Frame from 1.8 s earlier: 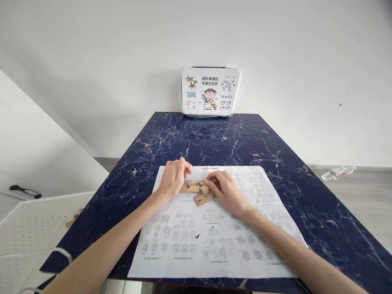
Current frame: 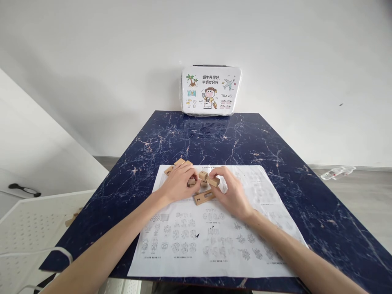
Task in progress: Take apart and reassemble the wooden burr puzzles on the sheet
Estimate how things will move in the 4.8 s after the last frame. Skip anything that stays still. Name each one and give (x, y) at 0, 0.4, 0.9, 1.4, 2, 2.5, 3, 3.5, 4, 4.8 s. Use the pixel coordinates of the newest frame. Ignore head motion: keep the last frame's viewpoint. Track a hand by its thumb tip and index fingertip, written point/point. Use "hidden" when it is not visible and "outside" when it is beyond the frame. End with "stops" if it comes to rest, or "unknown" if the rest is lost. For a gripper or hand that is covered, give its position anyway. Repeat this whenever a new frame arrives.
notched wooden puzzle bar: (209, 179) (210, 179) (211, 175) (214, 171) (209, 174) (211, 172) (211, 172) (213, 172) (213, 174) (208, 171)
notched wooden puzzle bar: (194, 178) (192, 181) (192, 175) (195, 167) (199, 170) (198, 174) (201, 176) (203, 176) (201, 177) (206, 173)
left hand: (199, 179)/(195, 183) (199, 180)/(192, 183) (199, 171)/(195, 178) (190, 160)/(194, 160) (199, 168)/(207, 166) (204, 177)/(209, 165) (203, 173)/(210, 168) (203, 173)/(209, 166) (207, 178)/(211, 172) (205, 175)/(208, 166)
right hand: (215, 183)/(211, 179) (214, 184)/(210, 179) (213, 179)/(212, 175) (216, 175)/(212, 171) (211, 180)/(207, 174) (214, 177)/(211, 176) (214, 177)/(210, 176) (213, 177)/(214, 176) (213, 177)/(214, 178) (213, 175)/(211, 171)

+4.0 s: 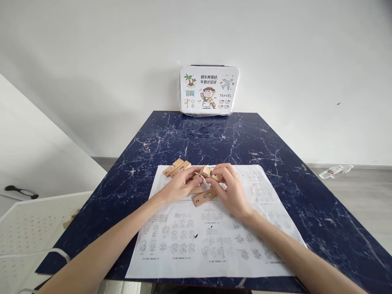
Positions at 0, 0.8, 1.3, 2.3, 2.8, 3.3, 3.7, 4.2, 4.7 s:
notched wooden puzzle bar: (211, 174) (206, 171) (206, 172) (206, 172) (206, 173) (206, 173) (206, 173) (203, 175) (202, 173)
notched wooden puzzle bar: (198, 177) (204, 173) (205, 171) (205, 174) (205, 174) (205, 175) (205, 175) (203, 177) (201, 173)
left hand: (205, 179)/(210, 173) (203, 175)/(206, 166) (206, 180)/(206, 168) (208, 184)/(206, 178) (209, 185)/(207, 179) (209, 185)/(208, 177) (209, 182)/(208, 179) (208, 179)/(209, 170) (206, 176)/(206, 168)
right hand: (211, 178)/(212, 178) (211, 176)/(209, 171) (210, 177)/(211, 171) (212, 177)/(212, 169) (213, 178)/(207, 167) (214, 178)/(206, 166) (213, 178)/(207, 167) (208, 181)/(203, 171) (208, 181)/(205, 171)

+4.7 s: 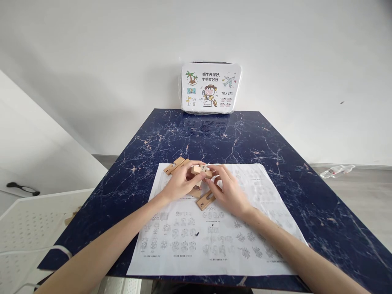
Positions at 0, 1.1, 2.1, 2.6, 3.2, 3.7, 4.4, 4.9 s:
notched wooden puzzle bar: (203, 171) (197, 166) (197, 165) (196, 164) (197, 164) (202, 171) (205, 174) (206, 173)
notched wooden puzzle bar: (195, 193) (195, 193) (191, 194) (196, 185) (197, 182) (198, 189) stops
left hand: (208, 174)/(207, 166) (202, 168)/(200, 160) (202, 168)/(200, 161) (201, 166)/(199, 159) (199, 164)/(200, 157) (204, 172)/(207, 163) (199, 167)/(207, 167) (200, 166)/(209, 167)
right hand: (209, 179)/(206, 169) (196, 203)/(205, 194) (199, 195)/(198, 196) (203, 187)/(203, 187) (204, 184)/(203, 182) (209, 175)/(213, 176) (209, 176)/(208, 176) (210, 176)/(209, 178)

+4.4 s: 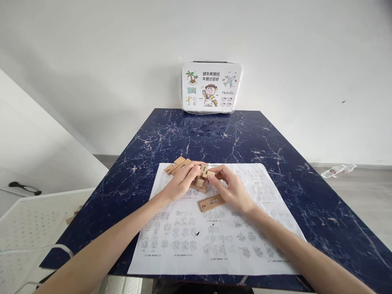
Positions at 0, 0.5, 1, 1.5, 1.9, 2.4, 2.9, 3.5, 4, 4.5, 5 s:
notched wooden puzzle bar: (206, 173) (206, 172) (202, 175) (199, 174) (198, 180) (202, 171) (200, 176) (202, 174) (199, 159) (206, 164) (204, 172)
notched wooden puzzle bar: (202, 176) (202, 177) (201, 176) (200, 172) (198, 168) (195, 171) (199, 168) (210, 163) (215, 163) (207, 168) (210, 169)
left hand: (199, 166)/(208, 166) (200, 166)/(209, 166) (198, 163)/(209, 167) (191, 160)/(207, 167) (187, 157)/(203, 168) (194, 160)/(205, 167) (200, 168)/(204, 165) (196, 164)/(202, 189) (197, 160)/(199, 175) (206, 173)/(208, 172) (212, 184)/(214, 170)
right hand: (210, 176)/(208, 175) (210, 175)/(209, 177) (210, 174)/(210, 183) (208, 178)/(206, 180) (207, 180)/(207, 191) (212, 174)/(208, 179) (210, 178)/(204, 177) (214, 178)/(208, 172) (223, 162)/(222, 158) (216, 169)/(218, 169) (214, 168)/(217, 178)

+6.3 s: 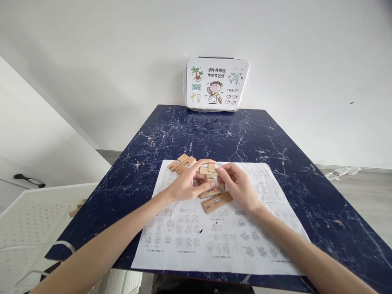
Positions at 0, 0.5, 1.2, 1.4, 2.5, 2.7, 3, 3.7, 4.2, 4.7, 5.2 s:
notched wooden puzzle bar: (205, 171) (195, 153) (194, 153) (195, 153) (198, 155) (198, 155) (200, 156) (204, 160) (211, 165) stops
notched wooden puzzle bar: (212, 167) (199, 157) (198, 156) (198, 156) (200, 158) (200, 158) (202, 159) (204, 162) (211, 168) stops
notched wooden puzzle bar: (210, 193) (210, 192) (220, 171) (220, 171) (222, 165) (223, 166) (221, 168) (220, 169) (216, 174) stops
left hand: (216, 185)/(218, 164) (207, 163)/(202, 153) (206, 162)/(200, 153) (206, 162)/(201, 153) (208, 165)/(201, 152) (208, 166)/(202, 152) (209, 168)/(203, 153) (211, 171)/(207, 155) (217, 185)/(216, 159) (213, 181)/(212, 156) (211, 172)/(214, 168)
right hand: (218, 168)/(218, 175) (204, 192)/(208, 187) (222, 164)/(216, 175) (222, 162)/(216, 177) (224, 162)/(216, 166) (224, 162)/(216, 167) (223, 162)/(217, 172) (221, 166)/(216, 171) (222, 168)/(215, 175) (219, 170)/(214, 178) (220, 169)/(216, 173)

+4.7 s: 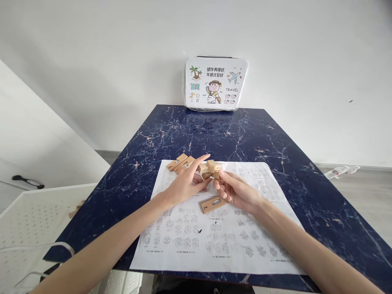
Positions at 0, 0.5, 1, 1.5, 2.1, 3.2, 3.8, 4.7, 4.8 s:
notched wooden puzzle bar: (211, 167) (211, 167) (207, 164) (207, 166) (207, 168) (209, 173) (210, 173) (264, 170) (265, 170)
notched wooden puzzle bar: (211, 168) (209, 169) (211, 166) (208, 167) (208, 169) (209, 174) (211, 176) (264, 171) (265, 172)
notched wooden puzzle bar: (212, 175) (214, 173) (211, 174) (211, 174) (211, 176) (213, 181) (214, 181) (266, 173) (267, 173)
left hand: (212, 181)/(211, 155) (210, 172)/(213, 167) (208, 167)/(208, 158) (208, 170)/(209, 160) (209, 178)/(211, 160) (218, 192)/(217, 167) (217, 191)/(215, 159) (201, 173)/(200, 174) (199, 171)/(198, 168)
right hand: (218, 170)/(213, 177) (219, 169)/(215, 173) (217, 171)/(214, 175) (214, 173)/(208, 165) (215, 172)/(205, 169) (218, 171)/(213, 172) (217, 167)/(226, 182) (265, 165)/(273, 171) (266, 165)/(273, 171)

